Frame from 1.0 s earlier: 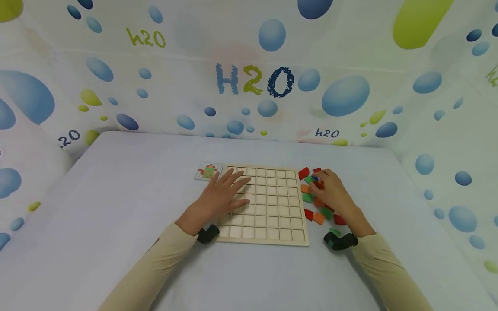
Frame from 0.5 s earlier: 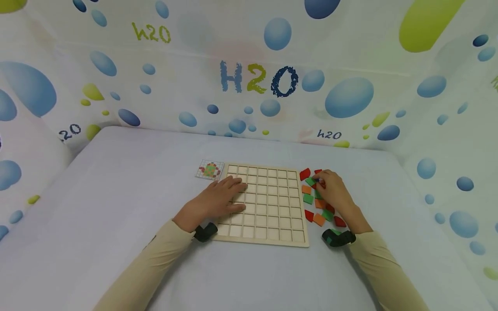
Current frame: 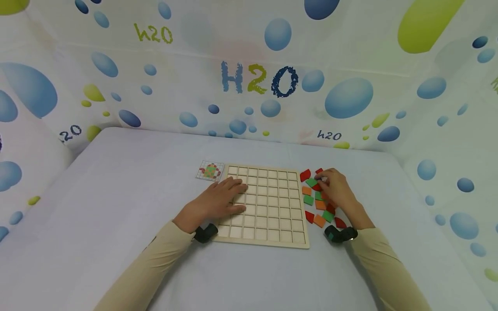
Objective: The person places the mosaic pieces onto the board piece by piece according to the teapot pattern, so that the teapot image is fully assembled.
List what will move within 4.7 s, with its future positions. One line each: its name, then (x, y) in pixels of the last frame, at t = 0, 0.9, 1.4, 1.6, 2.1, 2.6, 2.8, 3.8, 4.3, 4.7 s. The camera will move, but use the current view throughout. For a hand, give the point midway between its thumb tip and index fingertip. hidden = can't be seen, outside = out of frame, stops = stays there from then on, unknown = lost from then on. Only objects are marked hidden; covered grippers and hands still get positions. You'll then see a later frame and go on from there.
blue semicircle mosaic piece: (317, 180) (316, 177) (317, 176) (317, 176) (315, 177) (309, 175) (301, 177) (283, 184) (274, 184) (269, 178)
right hand: (311, 180) (310, 178) (311, 176) (311, 176) (309, 177) (301, 177) (295, 178) (276, 186) (267, 185) (262, 180)

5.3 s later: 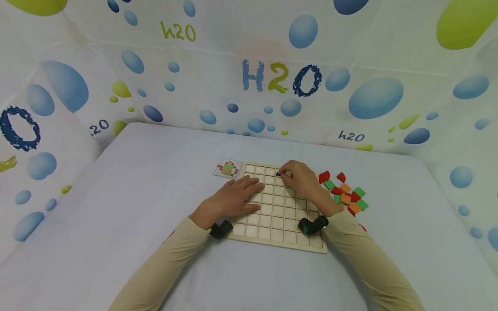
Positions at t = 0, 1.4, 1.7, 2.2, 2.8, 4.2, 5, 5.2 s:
right hand: (273, 176) (277, 178) (280, 178) (293, 176) (309, 174) (315, 191) stops

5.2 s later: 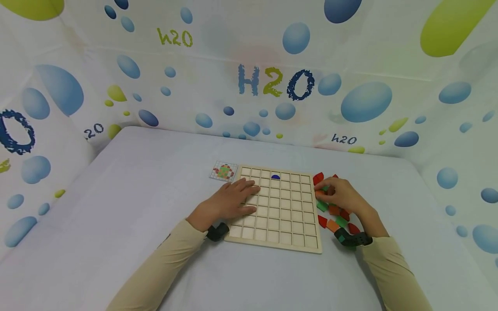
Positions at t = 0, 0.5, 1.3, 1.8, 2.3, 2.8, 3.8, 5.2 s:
orange square mosaic piece: (319, 191) (318, 191) (313, 187) (303, 188) (293, 187) (285, 186) (279, 183) (275, 182)
right hand: (310, 193) (310, 194) (304, 191) (294, 190) (284, 190) (276, 188) (271, 186) (271, 185)

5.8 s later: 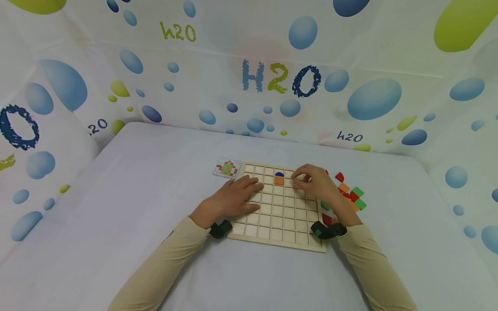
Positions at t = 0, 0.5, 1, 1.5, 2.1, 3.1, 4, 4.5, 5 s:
red quarter-circle mosaic piece: hidden hidden hidden (324, 174) (327, 174) (330, 176) (327, 174) (317, 175) (309, 177)
right hand: (287, 180) (297, 178) (307, 176) (314, 174) (319, 175) (322, 176) (319, 174) (308, 176) (300, 179)

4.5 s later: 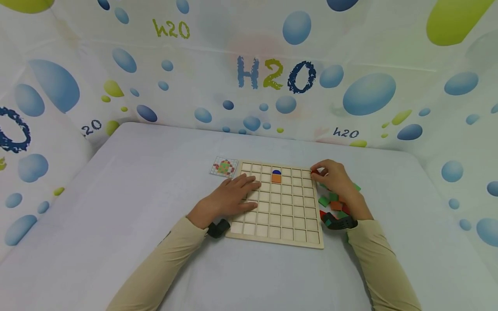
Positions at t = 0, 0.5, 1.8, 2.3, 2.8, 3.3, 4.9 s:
red quarter-circle mosaic piece: (314, 172) (306, 173) (288, 180) stops
right hand: (305, 173) (298, 176) (282, 182) (280, 183) (283, 182) (291, 178) (312, 175)

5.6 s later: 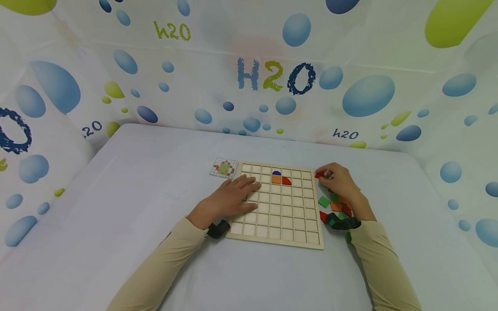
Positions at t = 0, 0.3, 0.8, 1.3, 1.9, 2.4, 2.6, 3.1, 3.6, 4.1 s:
red quarter-circle mosaic piece: (319, 175) (319, 174) (319, 173) (313, 172) (302, 174) (294, 173) (289, 175) (277, 177) (270, 179) (265, 178)
right hand: (312, 176) (311, 175) (311, 174) (305, 173) (294, 177) (287, 176) (282, 177) (271, 180) (263, 180) (259, 180)

